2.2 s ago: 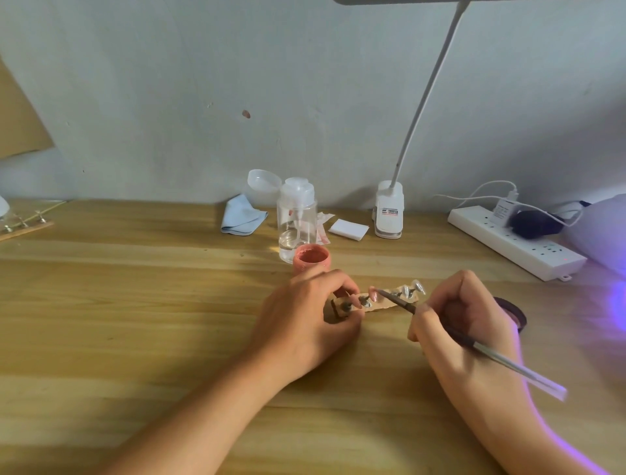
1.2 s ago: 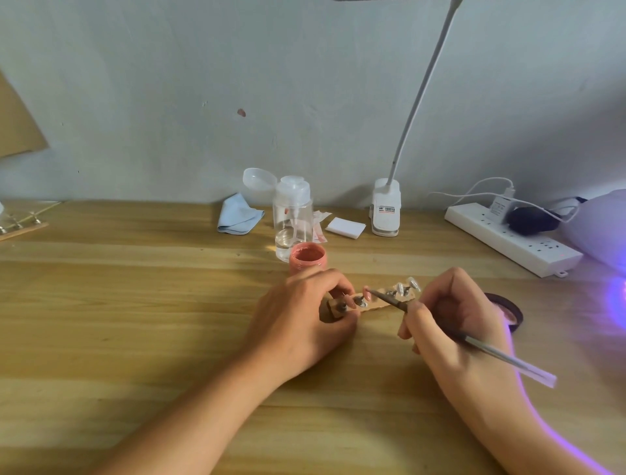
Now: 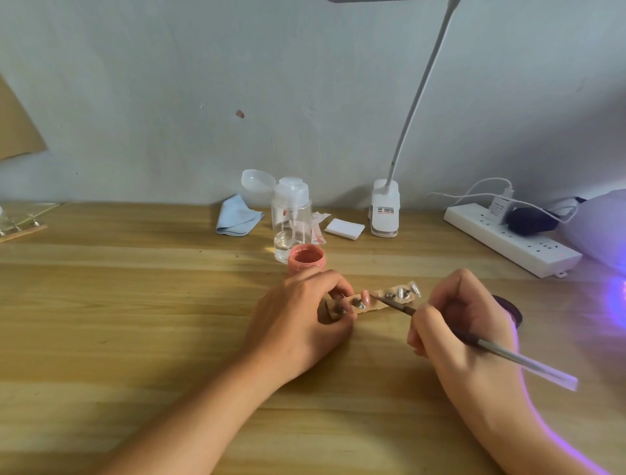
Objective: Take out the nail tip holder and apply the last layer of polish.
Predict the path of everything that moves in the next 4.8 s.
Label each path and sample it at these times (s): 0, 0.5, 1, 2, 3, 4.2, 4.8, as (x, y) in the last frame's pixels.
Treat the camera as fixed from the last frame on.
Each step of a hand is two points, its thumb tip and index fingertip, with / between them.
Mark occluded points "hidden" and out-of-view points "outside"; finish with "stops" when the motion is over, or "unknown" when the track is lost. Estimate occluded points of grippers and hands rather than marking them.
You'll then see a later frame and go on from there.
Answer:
thin nail brush with clear handle: (475, 341) (466, 343) (455, 332) (461, 330) (445, 363) (461, 360) (457, 366)
right hand: (419, 308)/(434, 322) (413, 316)/(424, 323) (405, 303)/(416, 317) (408, 299)/(420, 315) (389, 332)/(405, 333) (403, 329)/(422, 332) (403, 334)/(421, 331)

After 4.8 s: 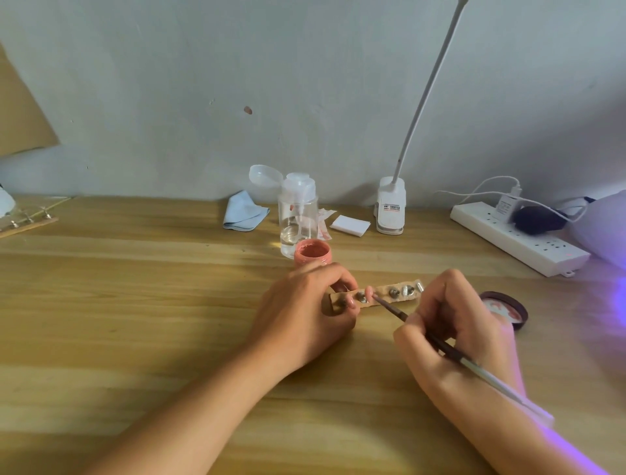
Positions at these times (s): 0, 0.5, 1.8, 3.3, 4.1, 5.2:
thin nail brush with clear handle: (462, 359) (463, 327) (479, 338) (473, 280) (397, 218) (463, 315)
wooden nail tip holder: (376, 297) (375, 298) (369, 298) (353, 300) (352, 298) (357, 297)
small metal stand with pink nail tip: (397, 292) (398, 289) (389, 290) (371, 286) (369, 287) (375, 290)
left hand: (353, 304)/(356, 290) (356, 306)/(356, 290) (346, 306)/(359, 295) (349, 303)/(338, 288) (345, 307)/(333, 298) (349, 311)/(343, 297)
right hand: (408, 327)/(426, 324) (412, 295)/(426, 307) (419, 307)/(438, 311) (419, 265)/(405, 252) (373, 222)/(376, 224) (405, 297)/(412, 296)

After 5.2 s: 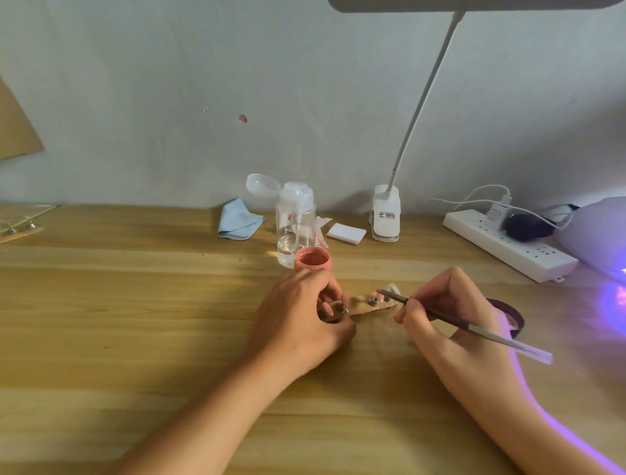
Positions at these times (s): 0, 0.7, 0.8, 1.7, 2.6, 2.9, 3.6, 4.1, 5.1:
thin nail brush with clear handle: (466, 325) (472, 323) (472, 320) (467, 344) (452, 333) (466, 295) (502, 288) (468, 307) (367, 224)
wooden nail tip holder: (358, 308) (358, 306) (358, 306) (361, 306) (363, 307) (363, 306) (365, 306) (344, 322) (313, 311)
small metal stand with pink nail tip: (376, 300) (376, 299) (375, 299) (378, 299) (382, 296) (382, 295) (388, 307) (364, 309) hidden
left hand: (350, 322)/(344, 307) (351, 322)/(344, 308) (351, 323)/(344, 308) (349, 321)/(345, 309) (355, 317)/(353, 308) (357, 312)/(351, 300) (353, 312)/(357, 289) (334, 328)/(331, 304) (314, 301)/(315, 297)
right hand: (407, 307)/(414, 307) (413, 300)/(426, 309) (417, 299)/(429, 309) (402, 315)/(420, 311) (401, 300)/(412, 298) (418, 285)/(409, 277) (466, 267)/(472, 268) (434, 285)/(437, 276) (348, 221)/(349, 226)

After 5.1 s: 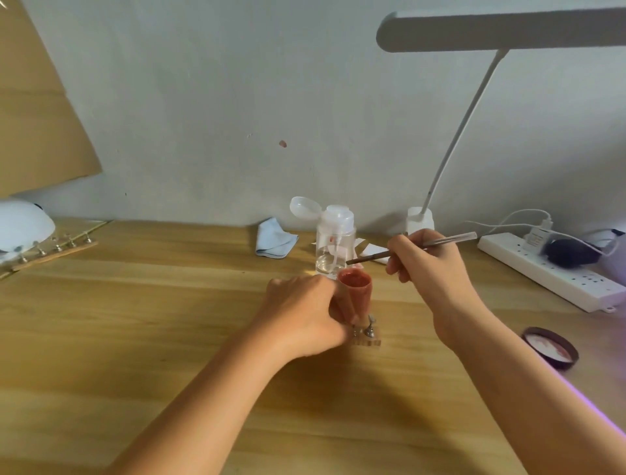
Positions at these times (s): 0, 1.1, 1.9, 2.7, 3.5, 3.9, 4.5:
thin nail brush with clear handle: (412, 248) (488, 344) (492, 350) (489, 355) (493, 357) (501, 356) (501, 356)
wooden nail tip holder: (362, 333) (354, 348) stops
small metal stand with pink nail tip: hidden (375, 326) (379, 345) stops
left hand: (358, 323)/(359, 319) (379, 327)/(381, 323) (380, 349)/(395, 352) (377, 339)/(394, 343) (377, 342)/(393, 342) (379, 340)/(393, 341) (375, 337)/(388, 337)
right hand: (393, 245)/(394, 250) (435, 310)/(442, 316) (419, 332)/(434, 345) (412, 336)/(426, 347) (414, 331)/(431, 346) (415, 336)/(435, 348) (416, 338)/(441, 353)

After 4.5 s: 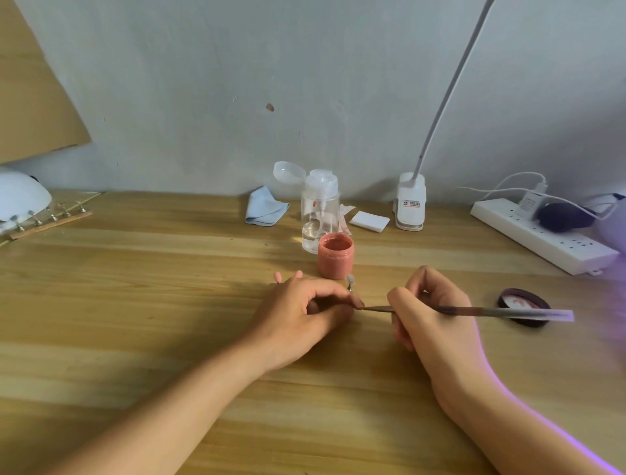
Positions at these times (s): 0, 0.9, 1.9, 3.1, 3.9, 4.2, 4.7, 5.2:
thin nail brush with clear handle: (467, 311) (462, 313) (434, 312) (414, 314) (413, 316) (430, 306) (396, 321) (394, 317)
wooden nail tip holder: (316, 302) (316, 302) (316, 302) (316, 302) (316, 302) (316, 302) (337, 305) (338, 310)
small metal stand with pink nail tip: (354, 302) (353, 299) (350, 293) (362, 289) (363, 295) (375, 290) (359, 299) (361, 302)
left hand: (352, 297)/(363, 297) (348, 296)/(359, 297) (351, 292)/(355, 286) (358, 297)/(362, 287) (362, 296)/(363, 290) (297, 280)/(278, 248) (328, 308)/(331, 301) (332, 318)/(334, 305)
right hand: (389, 296)/(409, 309) (387, 296)/(404, 307) (392, 264)/(372, 278) (363, 305)/(382, 278) (362, 310)/(380, 276) (375, 296)/(396, 264) (370, 312)/(375, 283) (370, 313)/(376, 284)

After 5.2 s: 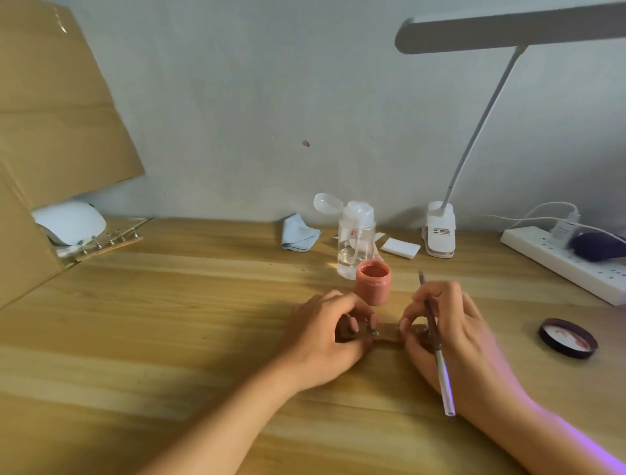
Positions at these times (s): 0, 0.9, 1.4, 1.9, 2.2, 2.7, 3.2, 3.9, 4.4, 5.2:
thin nail brush with clear handle: (436, 344) (434, 335) (438, 320) (502, 312) (473, 315) (459, 287) (418, 232) (442, 199) (412, 242) (482, 262)
wooden nail tip holder: (385, 335) (391, 328) (389, 322) (389, 322) (388, 318) (389, 318) (389, 320) (388, 320) (376, 320) (377, 320)
small metal stand with pink nail tip: (402, 328) (410, 320) (405, 310) stops
left hand: (375, 343)/(377, 330) (383, 334)/(382, 317) (378, 327)/(378, 312) (368, 323)/(374, 302) (365, 324)/(376, 301) (367, 326)/(376, 304) (368, 327)/(382, 310) (377, 326)/(379, 313) (365, 321)/(364, 309) (366, 327)/(369, 310)
right hand: (411, 339)/(419, 311) (411, 331)/(421, 302) (397, 326)/(427, 280) (463, 288)/(464, 282) (456, 290)/(439, 281) (433, 285)/(427, 279) (401, 235)/(396, 247) (420, 197)/(423, 197) (393, 245)/(399, 246) (450, 249)/(433, 245)

